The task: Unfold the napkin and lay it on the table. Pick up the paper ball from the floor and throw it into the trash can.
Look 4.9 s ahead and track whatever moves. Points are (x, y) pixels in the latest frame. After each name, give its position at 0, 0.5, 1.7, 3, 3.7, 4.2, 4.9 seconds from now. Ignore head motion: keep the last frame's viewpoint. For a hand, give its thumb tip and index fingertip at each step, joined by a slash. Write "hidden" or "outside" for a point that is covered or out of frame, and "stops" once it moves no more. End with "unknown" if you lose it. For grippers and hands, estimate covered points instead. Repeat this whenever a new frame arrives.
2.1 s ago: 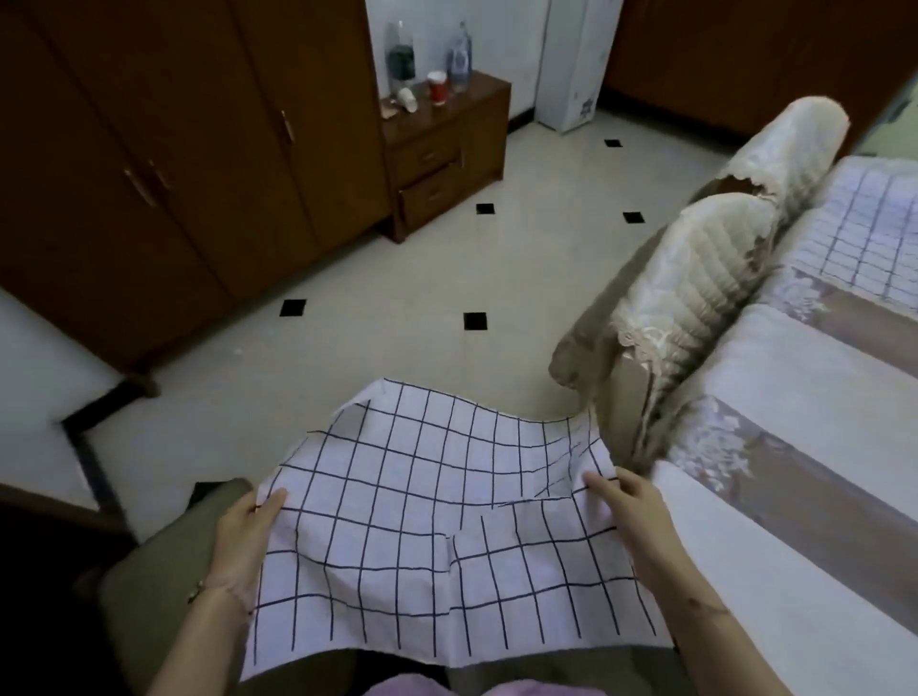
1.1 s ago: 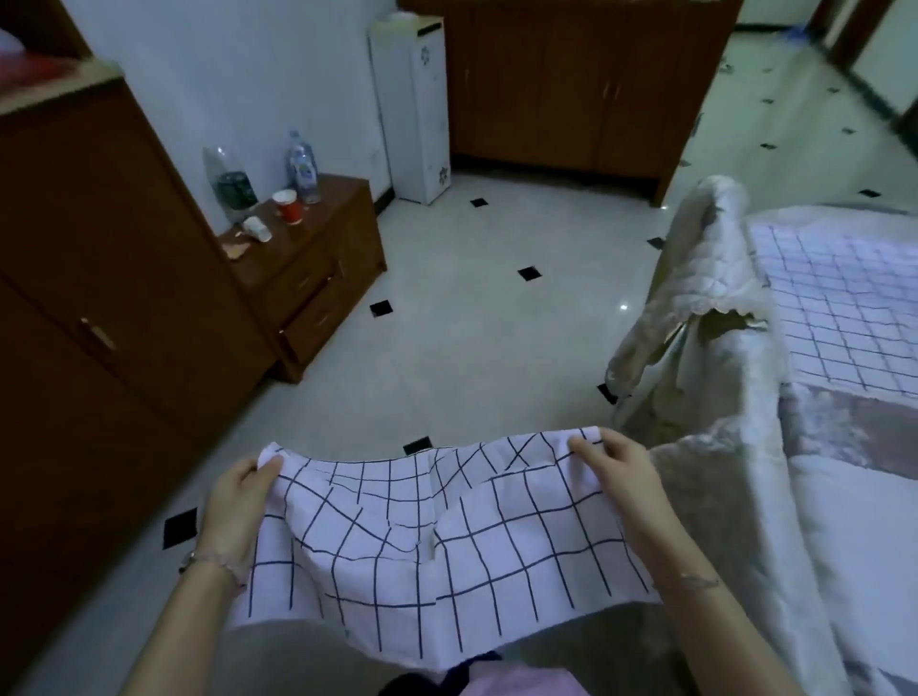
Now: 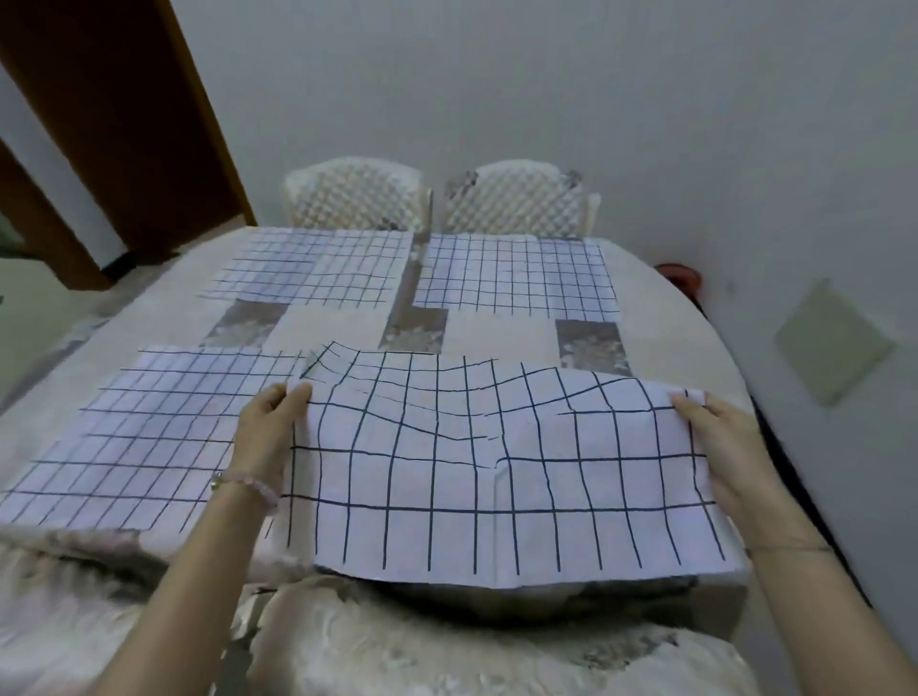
white napkin with black grid: (495, 466) (509, 440) (501, 437) (485, 456) (485, 456) hidden hidden
left hand: (312, 384)/(310, 398) (380, 416)/(377, 422) (460, 484)/(456, 473) unknown
right hand: (671, 397)/(660, 399) (641, 435)/(635, 439) (582, 440)/(584, 413) unknown

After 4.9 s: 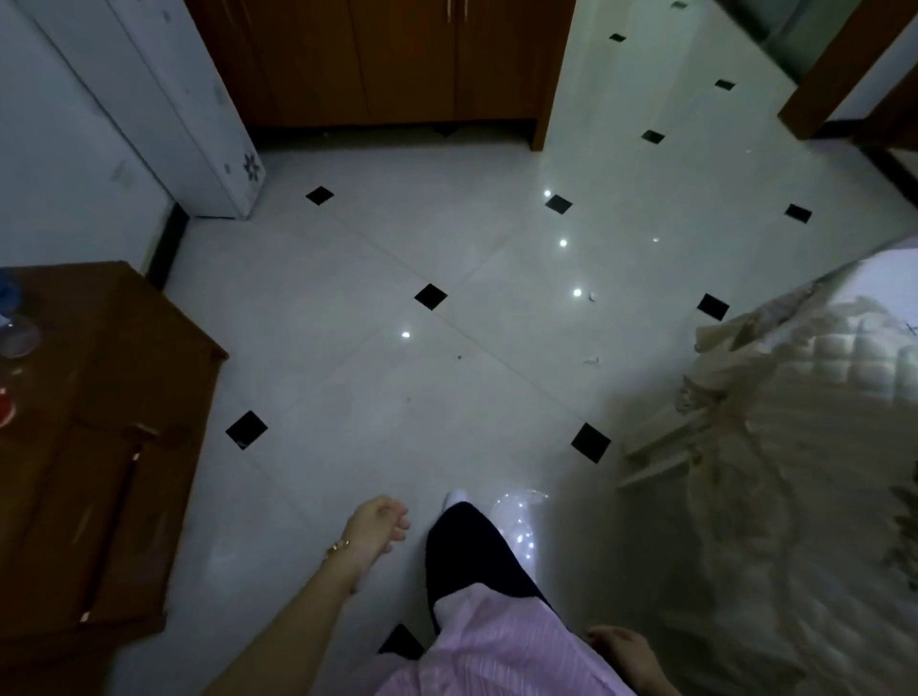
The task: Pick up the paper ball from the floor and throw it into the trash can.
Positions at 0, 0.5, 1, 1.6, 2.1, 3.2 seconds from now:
crumpled white paper ball: (592, 297) (592, 297) (592, 297) (592, 297) (592, 297) (657, 199)
crumpled white paper ball: (591, 360) (591, 360) (591, 360) (591, 360) (591, 360) (666, 274)

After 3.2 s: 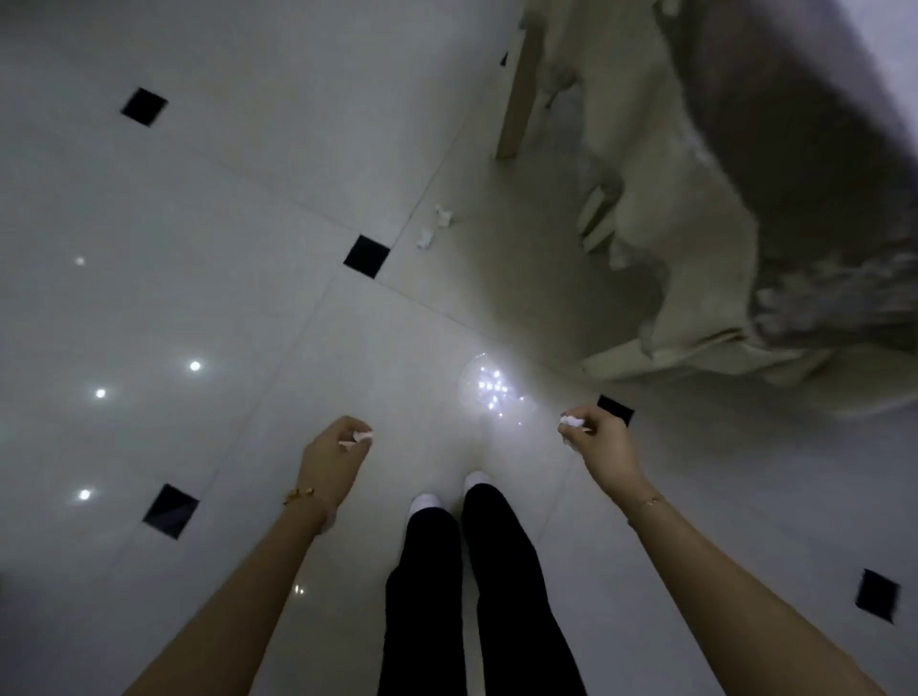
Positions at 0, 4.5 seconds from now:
crumpled white paper ball: (360, 436) outside
crumpled white paper ball: (572, 422) outside
left hand: (368, 438)/(372, 438) outside
right hand: (563, 425)/(560, 429) outside

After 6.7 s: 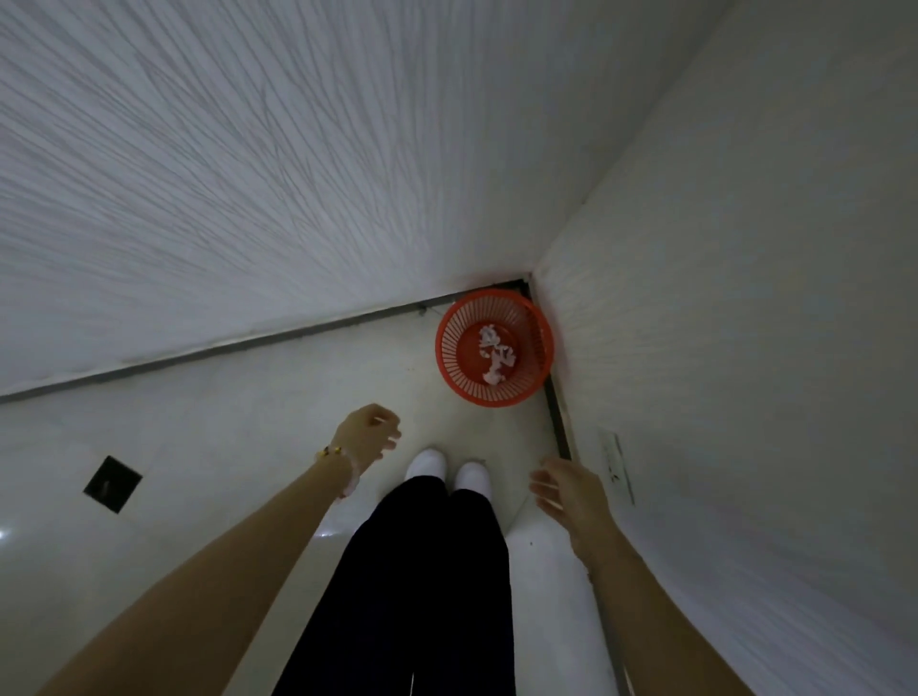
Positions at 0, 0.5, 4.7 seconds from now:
left hand: (391, 421)/(398, 426) (265, 586)/(278, 594) unknown
right hand: (542, 463)/(536, 465) (617, 613)/(602, 628) unknown

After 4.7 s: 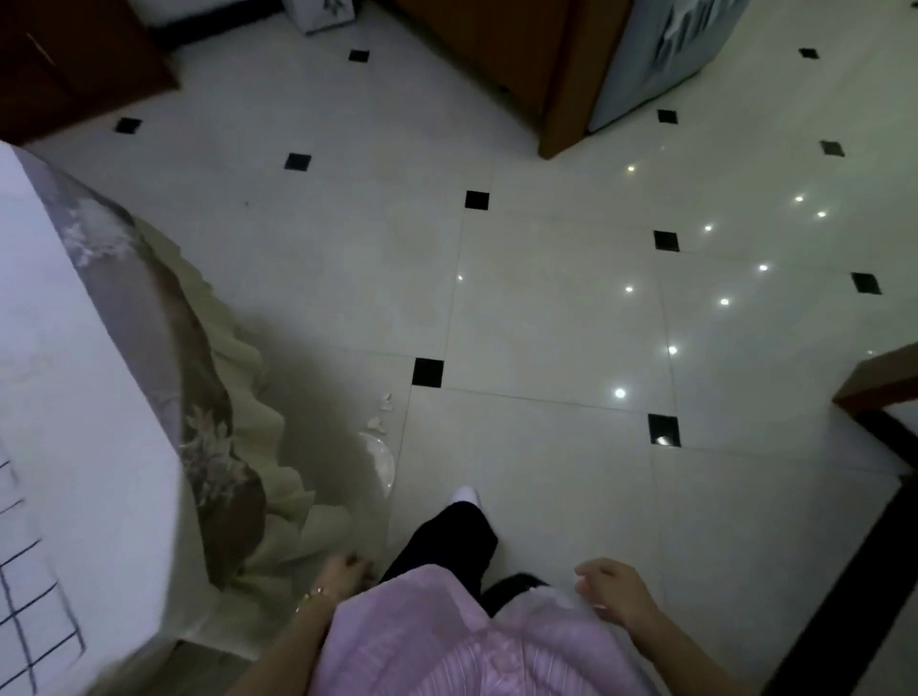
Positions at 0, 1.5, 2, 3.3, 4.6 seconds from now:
crumpled white paper ball: (376, 425) (386, 421) (389, 415) (387, 468) outside
crumpled white paper ball: (386, 402) (387, 410) (408, 392) (492, 317) (389, 672)

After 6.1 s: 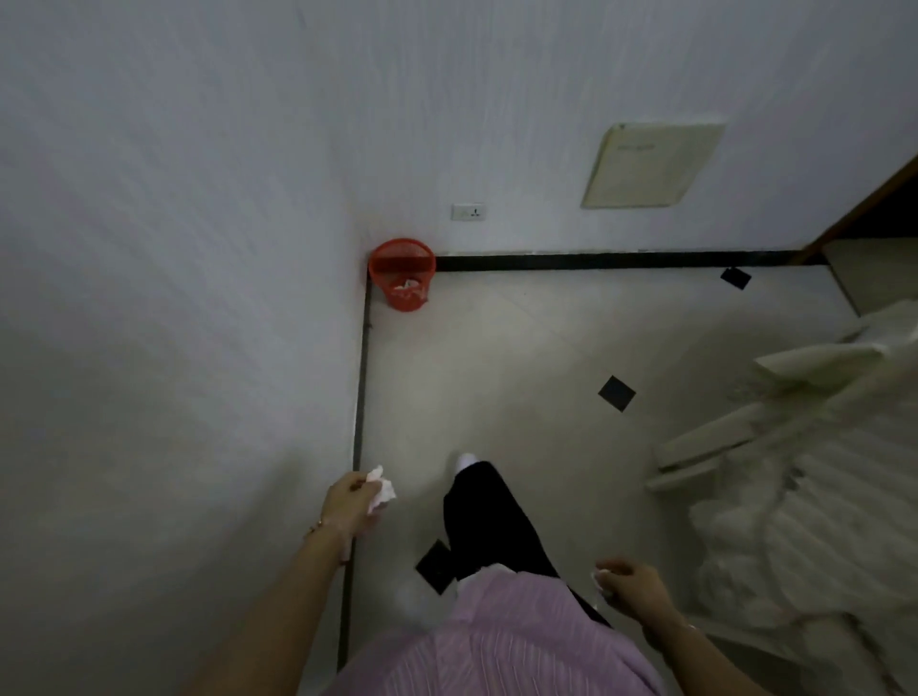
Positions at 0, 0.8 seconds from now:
crumpled white paper ball: (601, 581) (471, 210)
left hand: (384, 484)/(389, 485) (349, 293)/(353, 296)
right hand: (598, 583)/(595, 577) (469, 206)/(467, 207)

